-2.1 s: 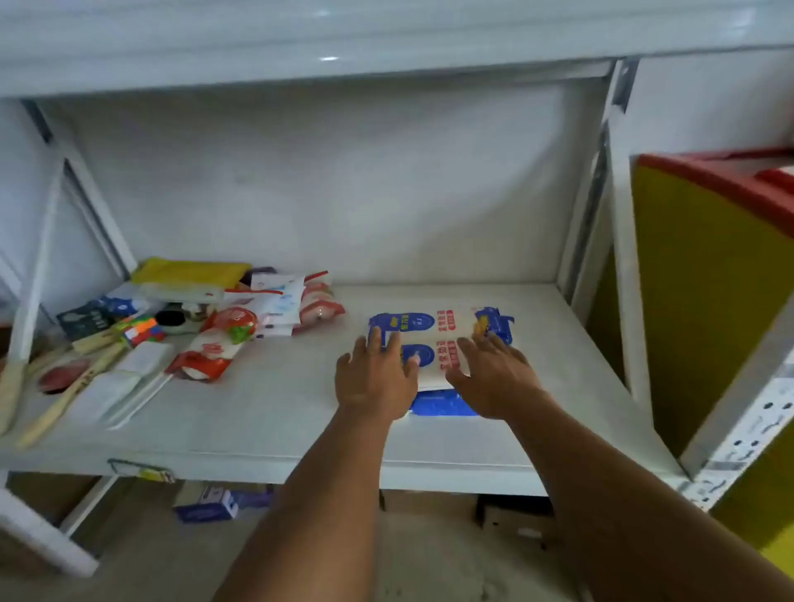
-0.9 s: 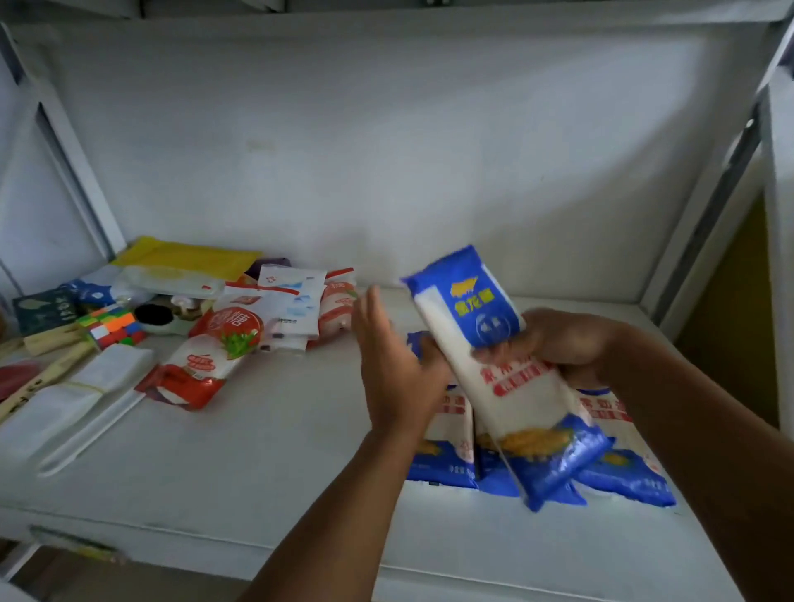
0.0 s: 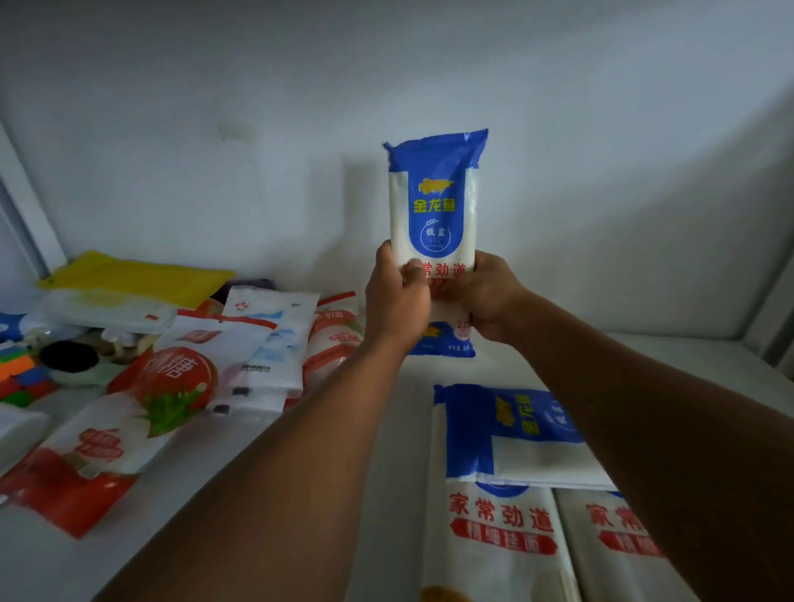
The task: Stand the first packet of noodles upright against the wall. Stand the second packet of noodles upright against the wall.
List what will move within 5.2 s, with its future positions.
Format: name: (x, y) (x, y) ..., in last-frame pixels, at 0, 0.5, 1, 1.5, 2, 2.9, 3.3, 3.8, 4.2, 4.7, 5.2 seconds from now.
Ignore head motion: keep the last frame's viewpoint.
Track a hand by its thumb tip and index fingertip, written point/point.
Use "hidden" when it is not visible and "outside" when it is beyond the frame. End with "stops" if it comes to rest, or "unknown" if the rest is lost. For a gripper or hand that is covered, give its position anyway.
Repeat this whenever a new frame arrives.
blue and white noodle packet: (435, 248) (424, 255) (415, 254) stops
blue and white noodle packet: (571, 437) (571, 437) (571, 437) (571, 437) (611, 437) (588, 468) (544, 331) (511, 249) (491, 259) stops
left hand: (416, 257)/(405, 242) (401, 266)/(395, 245) (387, 268)/(387, 262) (416, 266)/(381, 250) (560, 382)/(548, 427) (526, 384)/(491, 382) (533, 309)/(521, 315) (496, 241)/(489, 259) (469, 253)/(463, 253) (461, 286)/(453, 288) (472, 309)/(459, 314)
right hand: (423, 289)/(426, 268) (411, 285)/(421, 270) (425, 299)/(426, 289) (443, 311)/(458, 319) (544, 393)/(558, 404) (568, 452)/(552, 435) (535, 336)/(529, 314) (494, 267)/(508, 249) (472, 278)/(486, 261) (489, 301)/(498, 290) (509, 333)/(530, 331)

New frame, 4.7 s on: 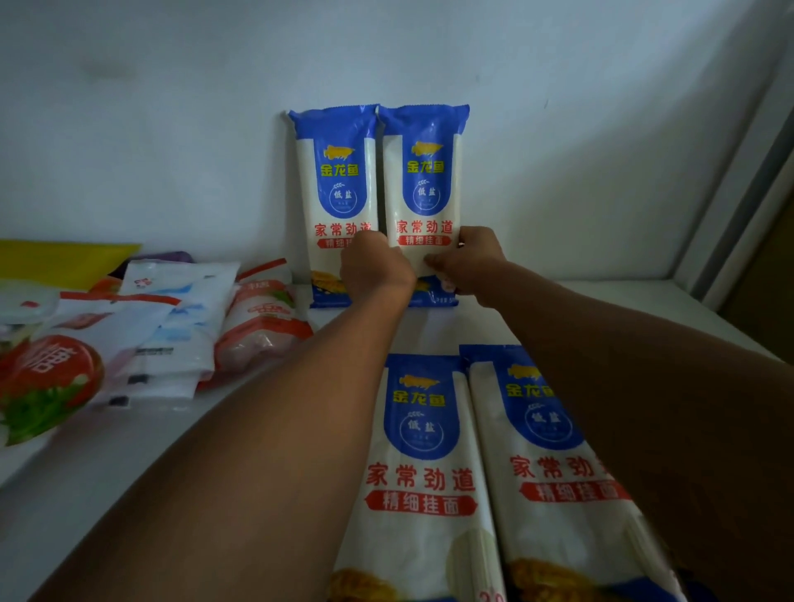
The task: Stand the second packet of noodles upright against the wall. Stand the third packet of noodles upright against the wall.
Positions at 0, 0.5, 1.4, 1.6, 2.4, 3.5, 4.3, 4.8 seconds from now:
blue and white noodle packet: (419, 496) (419, 496) (412, 496) (415, 517) (494, 272) (523, 216) (514, 213) (537, 204)
left hand: (395, 243)/(388, 246) (405, 266)/(393, 273) (401, 414)/(379, 400) (415, 427)/(416, 438) (484, 237)/(466, 249) (484, 231)/(482, 232) (494, 243)/(486, 243) (502, 278)/(499, 271)
right hand: (426, 256)/(436, 245) (446, 289)/(469, 286) (429, 441)/(448, 422) (435, 448)/(445, 440) (488, 286)/(480, 281) (524, 241)/(524, 222) (509, 241)/(518, 229) (543, 265)/(560, 242)

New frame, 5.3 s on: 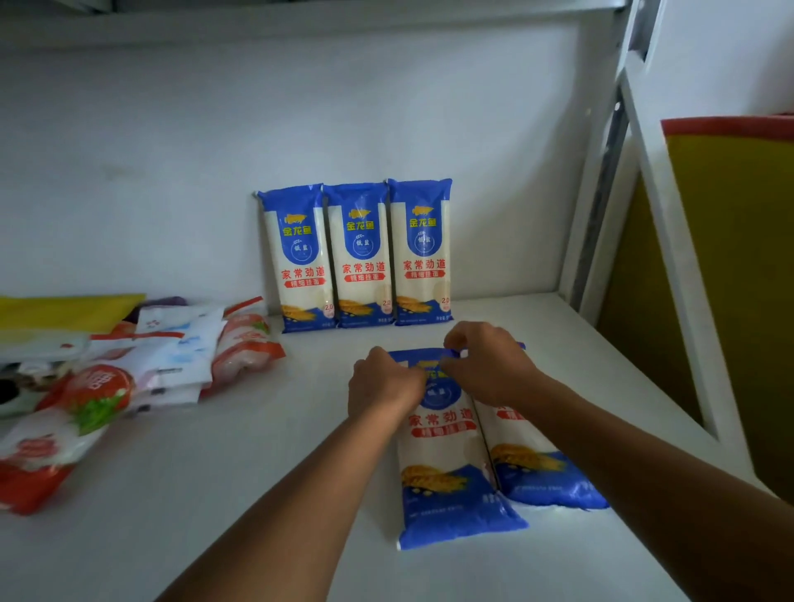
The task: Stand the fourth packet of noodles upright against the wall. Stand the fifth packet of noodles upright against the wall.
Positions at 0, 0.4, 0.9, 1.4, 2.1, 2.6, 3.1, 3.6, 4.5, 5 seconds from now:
blue and white noodle packet: (444, 432) (442, 436) (444, 430) (440, 323) (501, 245) (488, 252) stops
blue and white noodle packet: (524, 432) (524, 432) (524, 432) (524, 432) (524, 432) (524, 432) (524, 432) (524, 432) (521, 417) (528, 416)
left hand: (418, 366)/(394, 364) (425, 390)/(409, 392) (441, 387)/(428, 398) (445, 272)/(428, 283) (486, 249)/(478, 256) (462, 269)/(466, 264) (468, 274)/(461, 255) (476, 285)/(473, 280) (489, 372)/(472, 373) (508, 373)/(487, 379)
right hand: (441, 357)/(445, 337) (442, 394)/(446, 384) (450, 384)/(447, 373) (429, 330)/(423, 328) (493, 282)/(498, 261) (487, 279)/(496, 260) (489, 278)/(492, 258) (485, 283)/(502, 280) (510, 372)/(535, 370) (503, 390)/(530, 388)

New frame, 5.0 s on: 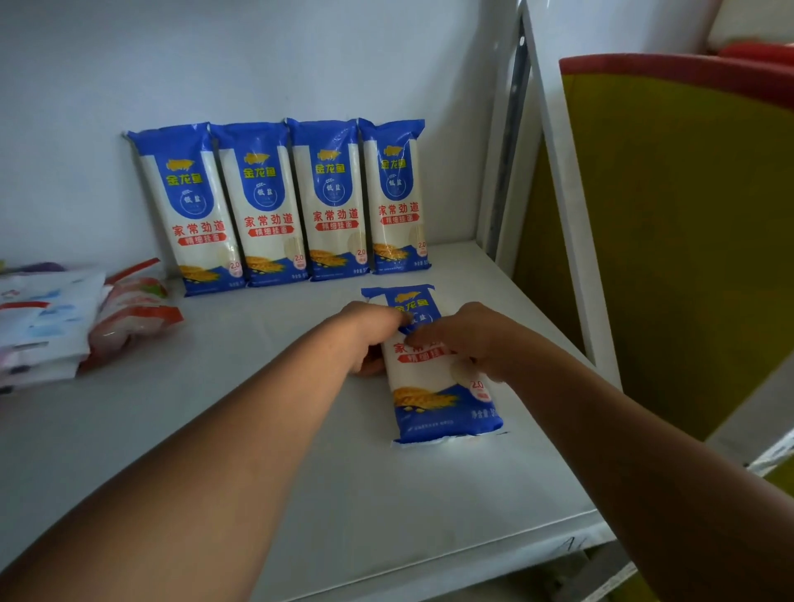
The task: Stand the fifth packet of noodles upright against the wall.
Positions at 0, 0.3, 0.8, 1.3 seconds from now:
blue and white noodle packet: (428, 357) (437, 323) (457, 228) (470, 193)
left hand: (412, 318)/(395, 326) (419, 265)/(412, 280) (459, 218)/(447, 216) (460, 204)/(452, 196)
right hand: (405, 335)/(434, 332) (417, 312)/(421, 299) (445, 237)/(448, 212) (461, 222)/(465, 201)

